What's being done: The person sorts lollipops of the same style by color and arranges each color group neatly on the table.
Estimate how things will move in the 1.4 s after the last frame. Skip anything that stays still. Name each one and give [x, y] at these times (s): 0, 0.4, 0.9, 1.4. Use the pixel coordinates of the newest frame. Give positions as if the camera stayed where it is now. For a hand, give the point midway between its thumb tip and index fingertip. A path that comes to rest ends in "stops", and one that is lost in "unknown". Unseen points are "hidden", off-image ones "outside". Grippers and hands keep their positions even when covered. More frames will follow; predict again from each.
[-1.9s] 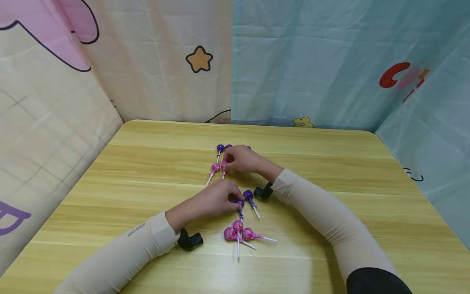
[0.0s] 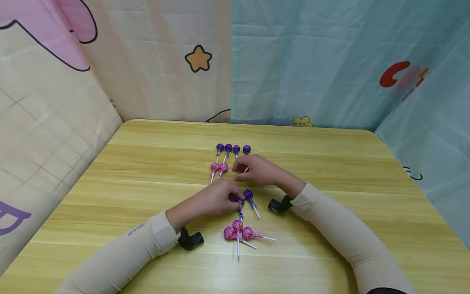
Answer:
right hand: [232, 176] [240, 185] [248, 196] [249, 198]

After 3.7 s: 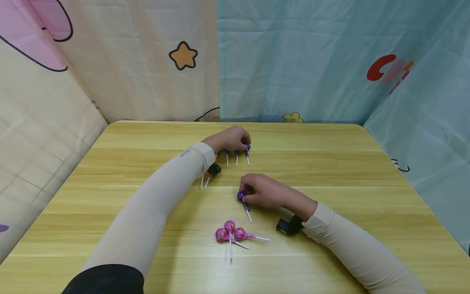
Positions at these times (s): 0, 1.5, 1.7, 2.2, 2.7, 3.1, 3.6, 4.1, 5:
purple lollipop: [244, 203] [245, 203] [245, 203] [244, 205] [243, 205] [244, 205] [244, 205] [243, 205] [259, 157]
pink lollipop: [225, 237] [225, 237] [225, 237] [225, 237] [225, 237] [225, 237] [216, 231] stops
left hand: [248, 147] [247, 144] [241, 148] [225, 195] [221, 231] [219, 240] [219, 225] [217, 229] [218, 229]
right hand: [239, 198] [240, 198] [240, 198] [240, 198] [240, 199] [240, 198] [240, 198] [240, 198] [258, 151]

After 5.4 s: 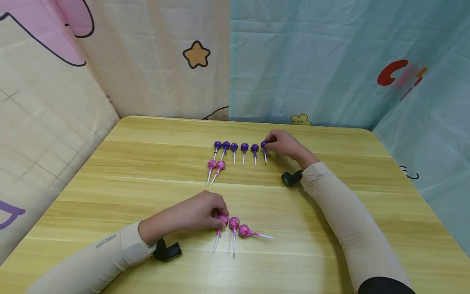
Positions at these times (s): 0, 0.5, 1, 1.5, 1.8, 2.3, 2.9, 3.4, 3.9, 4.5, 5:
pink lollipop: [221, 228] [221, 228] [221, 227] [221, 228] [221, 227] [220, 228] [221, 227] [220, 227] [220, 228] [221, 211] [228, 177]
left hand: [224, 225] [224, 225] [224, 225] [224, 225] [224, 226] [223, 226] [223, 225] [223, 225] [222, 225] [223, 206] [230, 173]
right hand: [264, 145] [263, 146] [263, 147] [262, 148] [262, 148] [261, 145] [242, 187] [244, 220] [239, 232] [244, 233] [244, 233]

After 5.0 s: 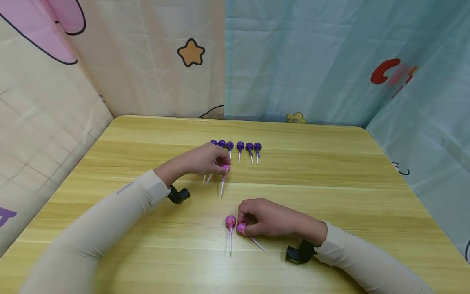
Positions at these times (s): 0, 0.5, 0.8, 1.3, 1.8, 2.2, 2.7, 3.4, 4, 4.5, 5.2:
pink lollipop: [209, 177] [209, 177] [209, 177] [209, 177] [209, 177] [209, 177] [216, 168] stops
pink lollipop: [248, 234] [248, 234] [248, 234] [249, 233] [248, 233] [249, 233] [249, 233] [249, 234] [248, 234] [248, 233] [247, 207]
left hand: [226, 172] [227, 165] [227, 166] [227, 166] [227, 165] [222, 159] [219, 165] [224, 172] [229, 218] [231, 223] [231, 225]
right hand: [241, 231] [241, 231] [241, 231] [241, 230] [241, 230] [241, 230] [241, 230] [240, 230] [240, 230] [240, 230] [240, 203]

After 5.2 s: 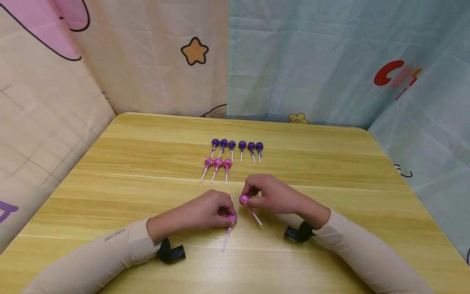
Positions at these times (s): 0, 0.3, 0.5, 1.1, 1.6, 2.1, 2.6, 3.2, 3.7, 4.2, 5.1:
pink lollipop: [248, 207] [247, 184] [246, 173] [239, 168] stops
right hand: [242, 203] [241, 179] [241, 168] [236, 163] stops

